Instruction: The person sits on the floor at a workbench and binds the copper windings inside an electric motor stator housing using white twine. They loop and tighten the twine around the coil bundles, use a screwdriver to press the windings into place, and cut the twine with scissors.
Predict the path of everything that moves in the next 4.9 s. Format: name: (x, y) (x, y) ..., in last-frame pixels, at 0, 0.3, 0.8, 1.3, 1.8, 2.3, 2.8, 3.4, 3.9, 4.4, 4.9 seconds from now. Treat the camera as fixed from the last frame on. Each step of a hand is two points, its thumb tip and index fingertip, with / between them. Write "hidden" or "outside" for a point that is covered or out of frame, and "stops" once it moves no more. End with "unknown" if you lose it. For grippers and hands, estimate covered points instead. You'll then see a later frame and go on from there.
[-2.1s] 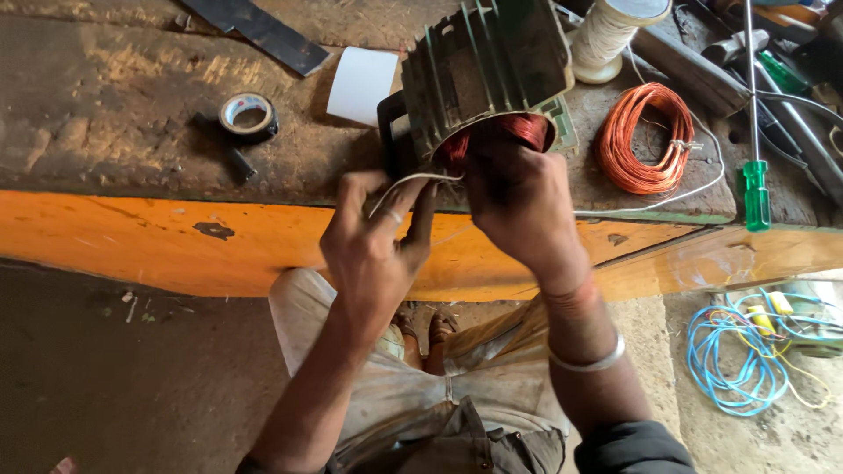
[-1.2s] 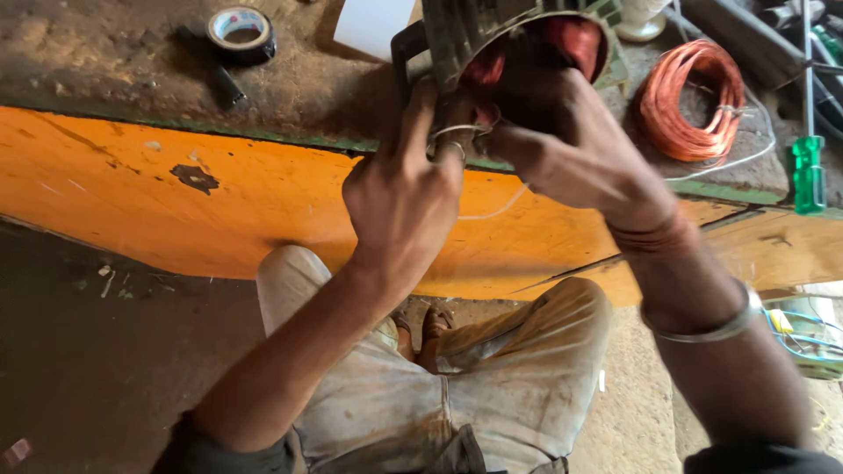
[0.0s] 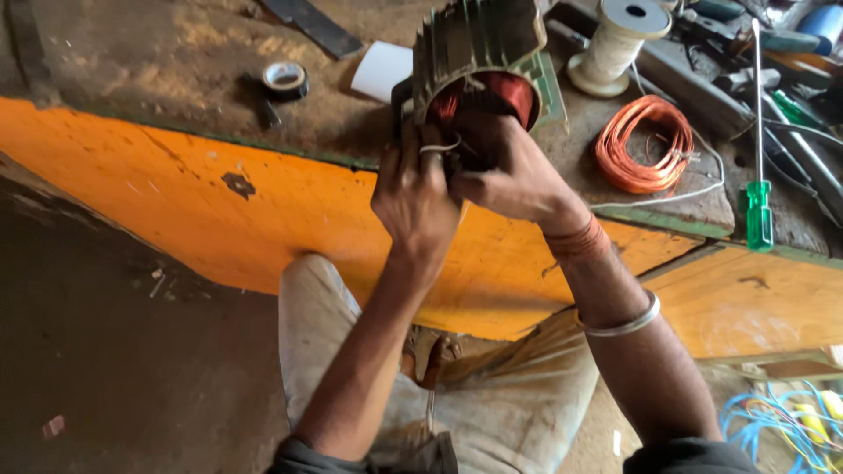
length of white twine: (441, 147) (431, 143) (454, 189) (445, 172) (416, 168) (424, 171) (432, 194) (437, 151) (436, 149) (468, 171) (474, 166)
left hand: (446, 163)/(427, 124) (446, 165)/(433, 131) (432, 188)/(429, 178) (442, 207)/(437, 199) (368, 189)/(339, 203) (397, 211)/(388, 218) (407, 163)/(429, 172) (409, 183)/(393, 189) (421, 239)/(406, 233) (426, 190)/(454, 163) (446, 188)/(457, 177)
right hand: (458, 182)/(433, 141) (455, 185)/(446, 125) (487, 302)/(467, 283) (479, 187)/(472, 203) (466, 145)/(471, 154) (463, 166)/(473, 186) (481, 144)/(471, 152) (467, 184)/(466, 173) (459, 169)/(465, 163) (487, 186)/(478, 194) (491, 179)/(489, 178)

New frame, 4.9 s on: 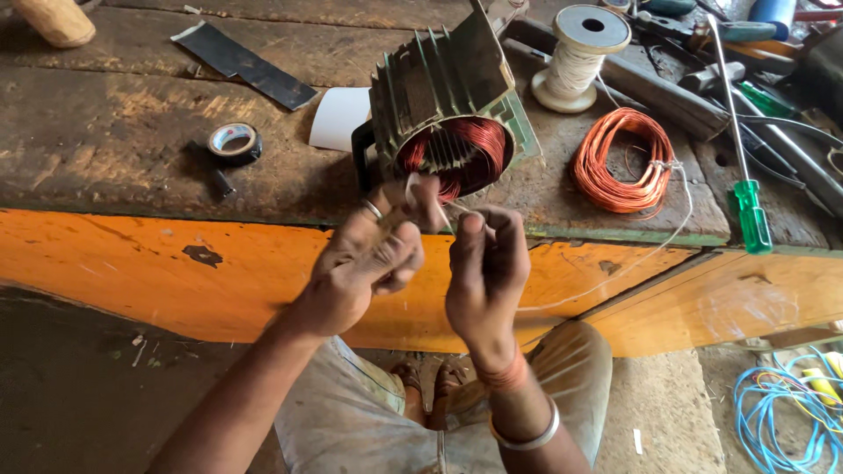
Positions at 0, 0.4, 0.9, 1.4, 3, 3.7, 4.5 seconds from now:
length of white twine: (452, 211) (442, 207) (469, 246) (469, 209) (437, 266) (415, 200) (423, 272)
metal scissor-like cutters: hidden hidden hidden hidden hidden (450, 250) (448, 309)
left hand: (425, 242)/(435, 228) (427, 221)/(443, 205) (423, 241)/(413, 235) (389, 222)/(387, 219) (424, 196)/(410, 197) (406, 213)/(401, 212) (392, 218)/(389, 222)
right hand: (473, 220)/(470, 218) (457, 229)/(458, 220) (538, 303)/(511, 299) (583, 206)/(557, 234) (816, 257)/(812, 177) (483, 301)/(435, 256) (467, 338)/(453, 331)

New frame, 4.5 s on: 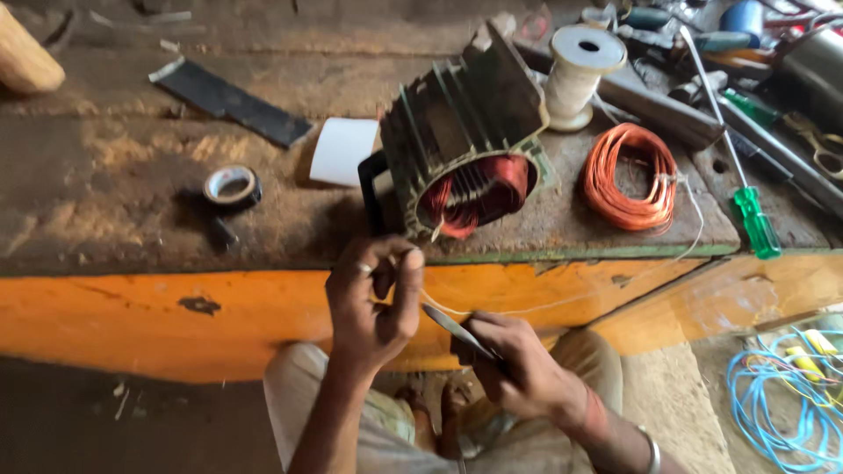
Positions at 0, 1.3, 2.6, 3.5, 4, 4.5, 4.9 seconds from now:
green finned motor stator housing with copper windings: (461, 147) (461, 147) (397, 179) (448, 140) stops
length of white twine: (448, 308) (576, 318) (629, 287) (634, 294) stops
left hand: (410, 254)/(406, 258) (376, 366)/(354, 350) (450, 80)/(394, 100) (460, 239)/(457, 210) (482, 252)/(497, 230) (440, 243)/(427, 205) (462, 256)/(434, 217)
right hand: (490, 367)/(475, 362) (544, 392)/(532, 394) (556, 373)/(555, 373) (544, 381)/(547, 377) (542, 383)/(546, 379) stops

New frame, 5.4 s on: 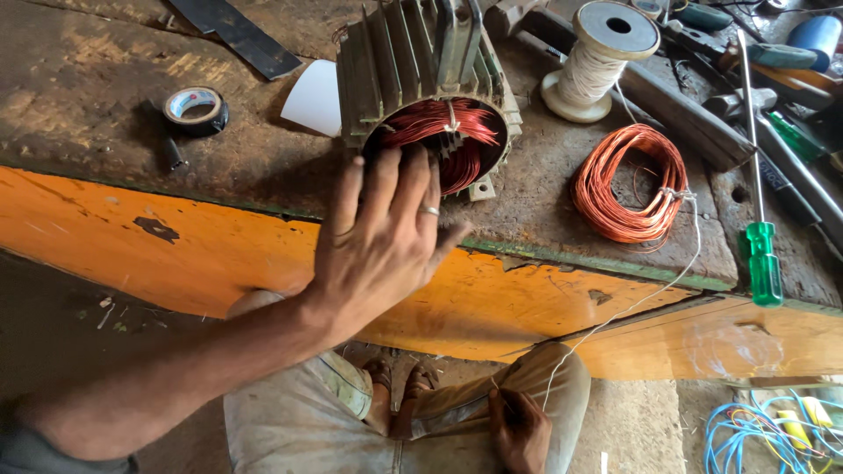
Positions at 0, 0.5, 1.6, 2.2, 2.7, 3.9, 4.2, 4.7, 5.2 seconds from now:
green finned motor stator housing with copper windings: (424, 99) (424, 99) (427, 97) (426, 112) (428, 110) (429, 101) (427, 102) (422, 109) (408, 142)
length of white twine: (616, 316) (620, 315) (635, 320) stops
long screwdriver with green handle: (757, 198) (757, 198) (776, 298) (508, 387) (515, 397) (460, 335) (529, 399) (803, 202) (785, 224)
left hand: (461, 233)/(420, 165) (460, 221)/(418, 164) (409, 209)/(408, 182) (410, 201)/(409, 177) (421, 205)/(420, 178) (415, 212)/(427, 179) (406, 214)/(424, 169) (409, 207)/(404, 180) (418, 398)/(431, 358)
right hand: (494, 388)/(499, 385) (492, 391)/(497, 389) (745, 365)/(741, 352) (539, 463)/(528, 425) outside/(532, 421) (470, 376)/(468, 349) outside/(575, 451) (792, 217)/(806, 198) outside/(831, 412)

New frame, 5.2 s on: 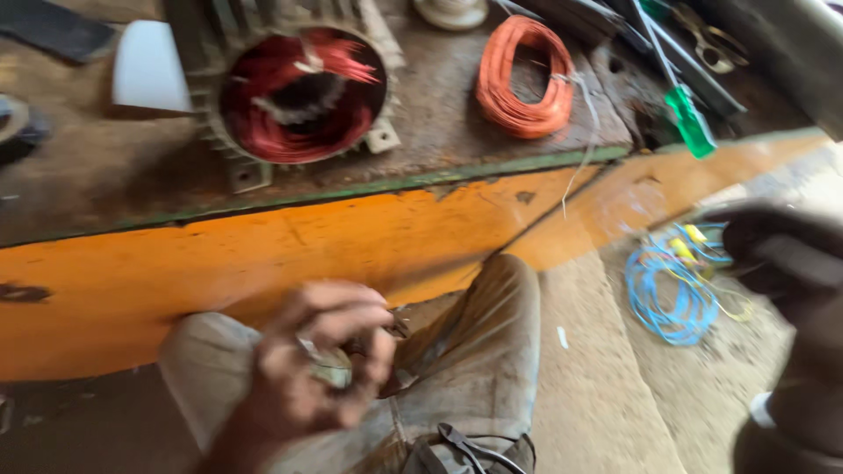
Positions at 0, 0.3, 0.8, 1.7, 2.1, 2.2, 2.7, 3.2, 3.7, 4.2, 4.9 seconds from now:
length of white twine: (580, 169) (573, 181) (487, 295) (429, 304) (421, 305) (415, 289) (417, 220) (429, 229) (458, 234) (455, 222) (445, 226)
left hand: (393, 339)/(392, 298) (507, 367)/(496, 307) (470, 340)/(456, 292) (413, 311)/(405, 317) (404, 308)/(398, 310) (396, 302)/(393, 304) (336, 199)/(291, 173) (336, 152)/(314, 136) (329, 149)/(267, 140) (347, 142)/(304, 151) (350, 143)/(307, 132)
right hand: (727, 248)/(710, 222) (533, 335)/(508, 321) (504, 253)/(453, 255) (439, 311)/(439, 305) (421, 310)/(420, 305) (422, 302)/(416, 295) (325, 99)/(308, 89) (318, 118)/(282, 106) (375, 174)/(327, 138) (401, 168)/(343, 127) (388, 184)/(321, 135)

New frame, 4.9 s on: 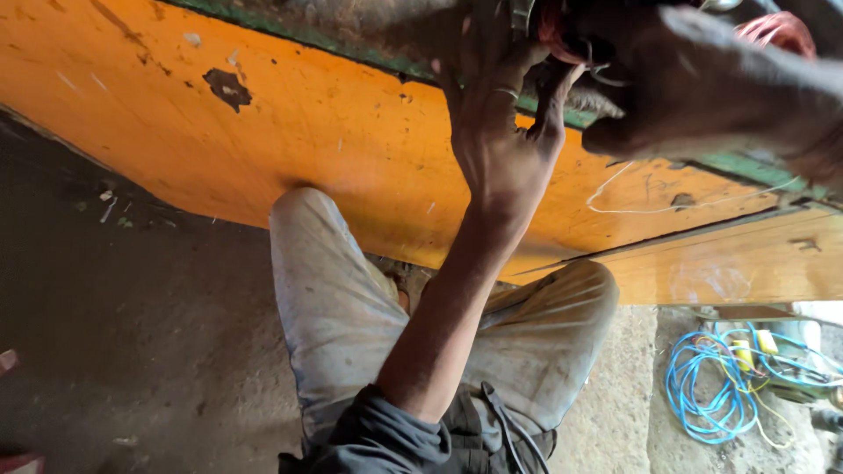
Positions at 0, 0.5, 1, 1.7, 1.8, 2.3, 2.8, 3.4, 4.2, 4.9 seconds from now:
length of white twine: (593, 201) (597, 200) (594, 207) (648, 117) (659, 131) (621, 112) (606, 81) (606, 121) (578, 41) (542, 62)
left hand: (572, 77)/(545, 50) (600, 93)/(566, 54) (584, 90)/(556, 52) (548, 90)/(543, 85) (544, 111)/(535, 105) (552, 97)/(530, 70) (558, 140)/(549, 137) (579, 110)/(590, 67) (573, 88)/(561, 56) (572, 78)/(551, 50)
right hand: (595, 128)/(560, 55) (571, 106)/(556, 49) (572, 81)/(566, 41) (613, 132)/(611, 22) (605, 138)/(604, 57) (584, 126)/(596, 73) (591, 136)/(593, 100) (551, 239)/(560, 225) (641, 29)/(635, 10) (588, 29)/(577, 2)

